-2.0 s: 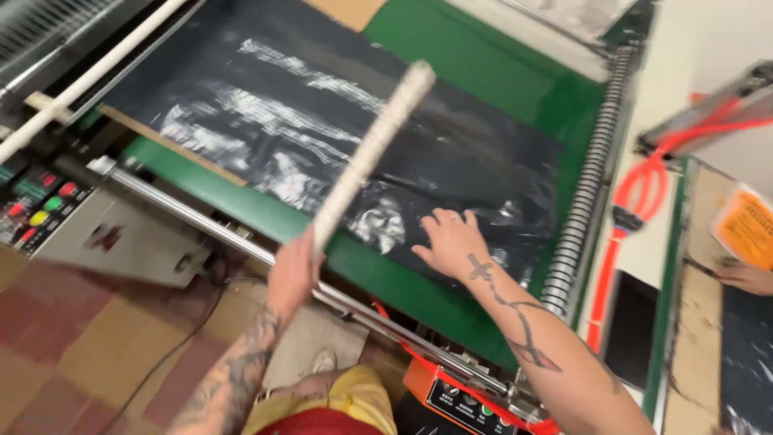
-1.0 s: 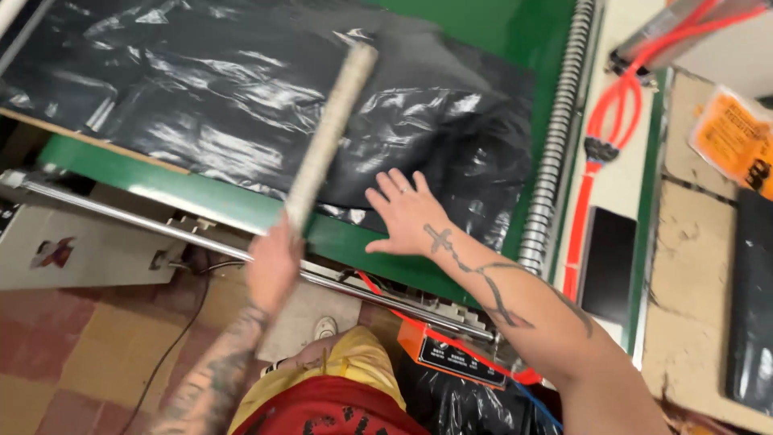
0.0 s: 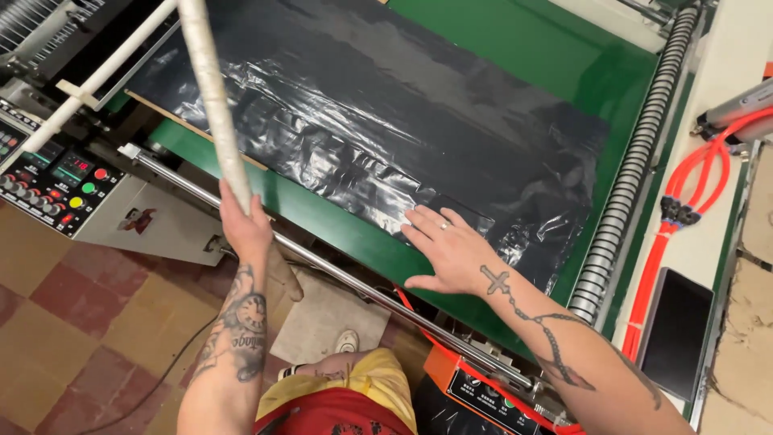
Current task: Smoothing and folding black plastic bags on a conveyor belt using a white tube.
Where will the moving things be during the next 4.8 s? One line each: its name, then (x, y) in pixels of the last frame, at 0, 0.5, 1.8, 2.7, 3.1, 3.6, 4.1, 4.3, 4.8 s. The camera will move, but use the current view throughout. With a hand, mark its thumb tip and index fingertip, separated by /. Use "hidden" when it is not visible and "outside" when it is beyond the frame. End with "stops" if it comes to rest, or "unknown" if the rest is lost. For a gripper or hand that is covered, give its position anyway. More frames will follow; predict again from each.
white tube: (225, 139) (278, 158) (217, 138) (433, 212) (292, 137) (206, 121) (431, 248) (467, 273) (414, 227)
black plastic bags: (380, 133) (380, 133) (380, 133) (385, 126) (389, 144) (381, 133) (347, 104) (342, 111) (391, 152)
left hand: (259, 198)/(225, 181) (288, 210)/(266, 186) (256, 197)/(223, 183) (390, 273)/(389, 245) (290, 214)/(271, 193) (256, 200)/(223, 188) (414, 289)/(411, 259) (438, 308)/(445, 277) (387, 273)/(385, 246)
right hand: (404, 288)/(405, 228) (401, 281)/(401, 227) (418, 265)/(421, 227) (490, 250)/(508, 232) (529, 224)/(547, 229) (481, 231)/(496, 218) (445, 210)/(448, 208) (493, 262)/(496, 258) (447, 273)/(459, 271)

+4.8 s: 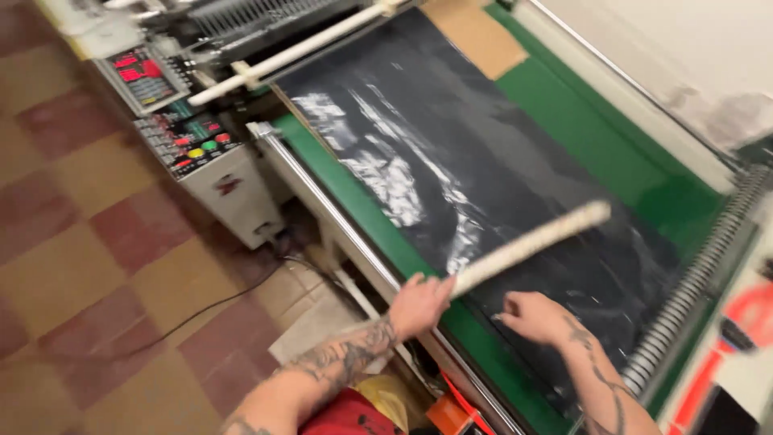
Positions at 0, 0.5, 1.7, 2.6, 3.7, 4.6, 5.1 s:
white tube: (483, 268) (342, 148) (387, 159) (478, 280) (314, 124) (487, 302) (405, 161)
black plastic bags: (465, 199) (465, 199) (461, 183) (480, 158) stops
left hand: (446, 300)/(453, 276) (356, 201)/(335, 180) (365, 214)/(357, 192) (442, 309)/(451, 282) (321, 167)/(304, 148) (439, 318)/(455, 296) (363, 222)/(360, 197)
right hand: (502, 318)/(514, 320) (483, 307)/(491, 277) (559, 298)/(568, 284) (454, 340)/(456, 345) (487, 355)/(507, 359) (478, 337)/(491, 342) (466, 331)/(484, 329)

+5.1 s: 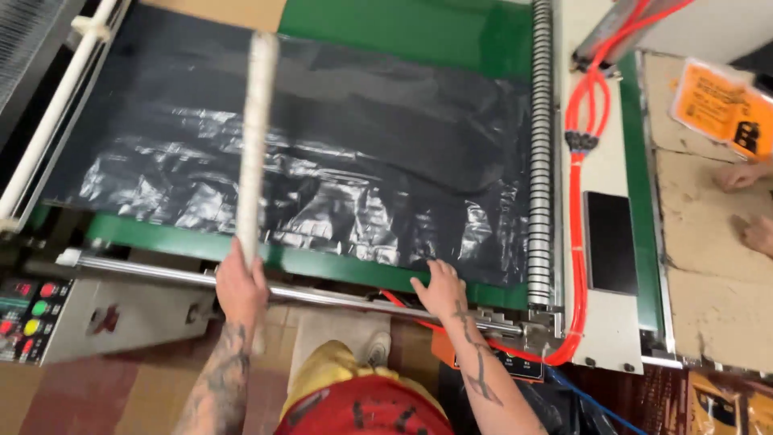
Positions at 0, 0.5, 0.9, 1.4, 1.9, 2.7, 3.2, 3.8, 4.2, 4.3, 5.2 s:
white tube: (251, 181) (171, 184) (181, 187) (157, 179) (123, 180) (96, 209) (387, 224) (190, 200) (161, 217) (152, 220) (115, 220)
black plastic bags: hidden hidden hidden hidden hidden (130, 116) (270, 135) (280, 163) stops
left hand: (259, 264)/(236, 245) (213, 256)/(188, 250) (212, 259)/(183, 246) (176, 249)/(149, 233) (145, 249)/(119, 235) (141, 251)/(104, 243) (352, 289)/(349, 258) (206, 258)/(181, 244) (181, 253)/(151, 242) (177, 254)/(145, 246) (161, 258)/(123, 255)
right hand: (414, 282)/(429, 266) (411, 288)/(421, 282) (410, 298)/(418, 306) (419, 296)/(423, 305) (415, 320)/(421, 317) (367, 305)/(385, 290) (365, 281)/(373, 272) (387, 272)/(401, 257) (389, 272)/(402, 255) (389, 273)/(401, 256) (386, 278)/(399, 256)

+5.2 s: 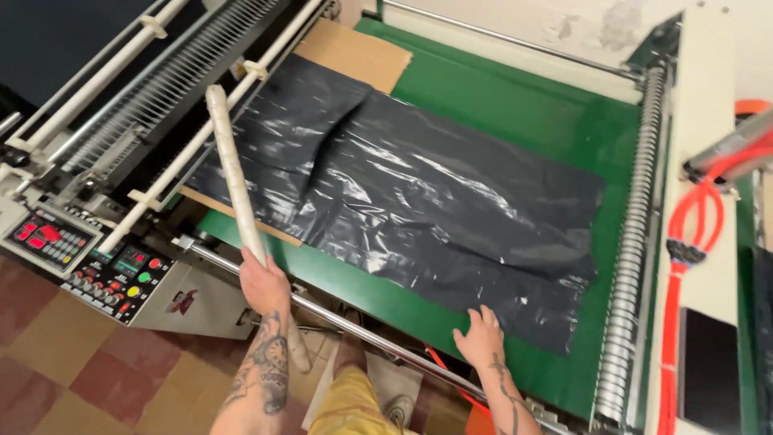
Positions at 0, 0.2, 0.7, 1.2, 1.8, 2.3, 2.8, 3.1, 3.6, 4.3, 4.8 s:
white tube: (245, 217) (298, 234) (478, 335) (303, 218) (265, 220) (502, 290) (390, 246) (262, 209) (324, 222) (401, 252) (243, 212)
black plastic bags: (411, 205) (411, 205) (388, 199) (387, 193) (387, 193) (388, 177) (396, 199) stops
left hand: (268, 257)/(242, 248) (306, 273)/(288, 254) (456, 358)/(462, 330) (306, 274)/(290, 264) (282, 264)/(260, 250) (474, 339)/(473, 308) (365, 303)/(357, 279) (279, 261)/(255, 247) (324, 278)/(310, 258) (374, 307)/(366, 281) (268, 256)/(244, 246)
right hand: (453, 329)/(469, 312) (405, 315)/(416, 293) (508, 281)/(534, 272) (469, 324)/(489, 317) (501, 307)/(515, 281) (493, 313)/(506, 302) (466, 316)/(483, 301) (464, 321)/(481, 303) (463, 323)/(479, 303) (476, 310)/(483, 311) (461, 316)/(483, 305)

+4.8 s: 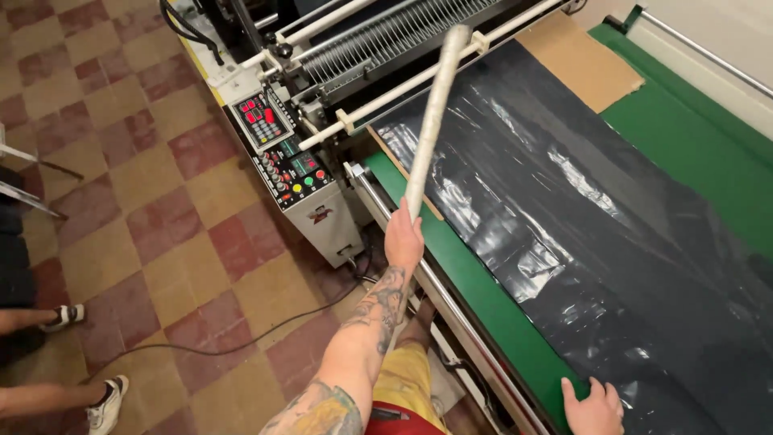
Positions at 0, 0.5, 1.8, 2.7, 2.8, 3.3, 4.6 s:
white tube: (420, 169) (496, 258) (419, 176) (600, 372) (587, 357) (435, 184) (531, 268)
black plastic bags: (592, 230) (569, 219) (590, 247) (574, 211) (571, 216) (591, 252) (591, 252)
left hand: (420, 217)/(405, 199) (473, 291)/(472, 264) (423, 223)/(404, 205) (532, 392)/(547, 364) (520, 377)/(534, 350) (431, 240)/(418, 217) (484, 312)/(486, 284)
right hand: (567, 376)/(593, 380) (561, 387)/(586, 380) (574, 389)/(604, 390) (584, 390)/(585, 393) (591, 390)/(603, 388) (576, 393)/(614, 403) (588, 389)/(612, 390)

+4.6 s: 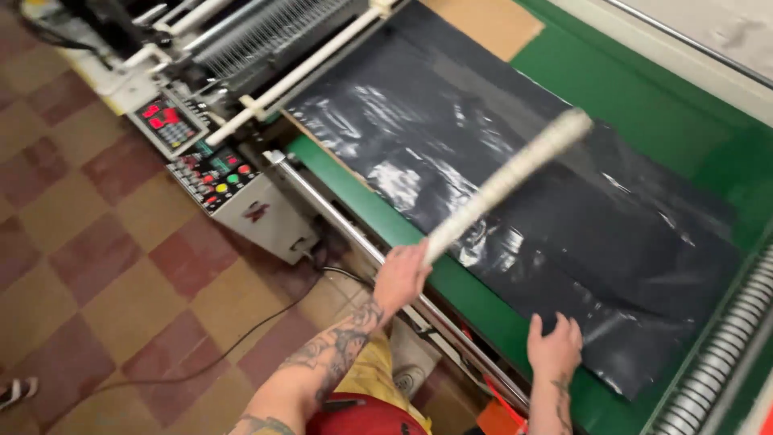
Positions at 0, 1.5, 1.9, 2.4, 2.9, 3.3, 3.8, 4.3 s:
white tube: (465, 217) (531, 276) (386, 160) (356, 157) (560, 322) (497, 261) (336, 143) (434, 211)
black plastic bags: (513, 193) (489, 158) (483, 172) (481, 174) (475, 152) (505, 188) (505, 188) (476, 164)
left hand: (430, 269)/(426, 241) (478, 304)/(487, 277) (376, 222)/(364, 200) (358, 205)/(342, 186) (504, 358)/(500, 347) (447, 295)/(454, 269) (347, 196)/(328, 182) (412, 254)/(408, 226)
right hand: (537, 318)/(558, 314) (547, 321)/(577, 324) (556, 328)/(556, 342) (517, 322)/(539, 317) (493, 286)/(511, 263) (552, 315)/(558, 309) (524, 319)/(536, 318) (516, 321)/(524, 321)

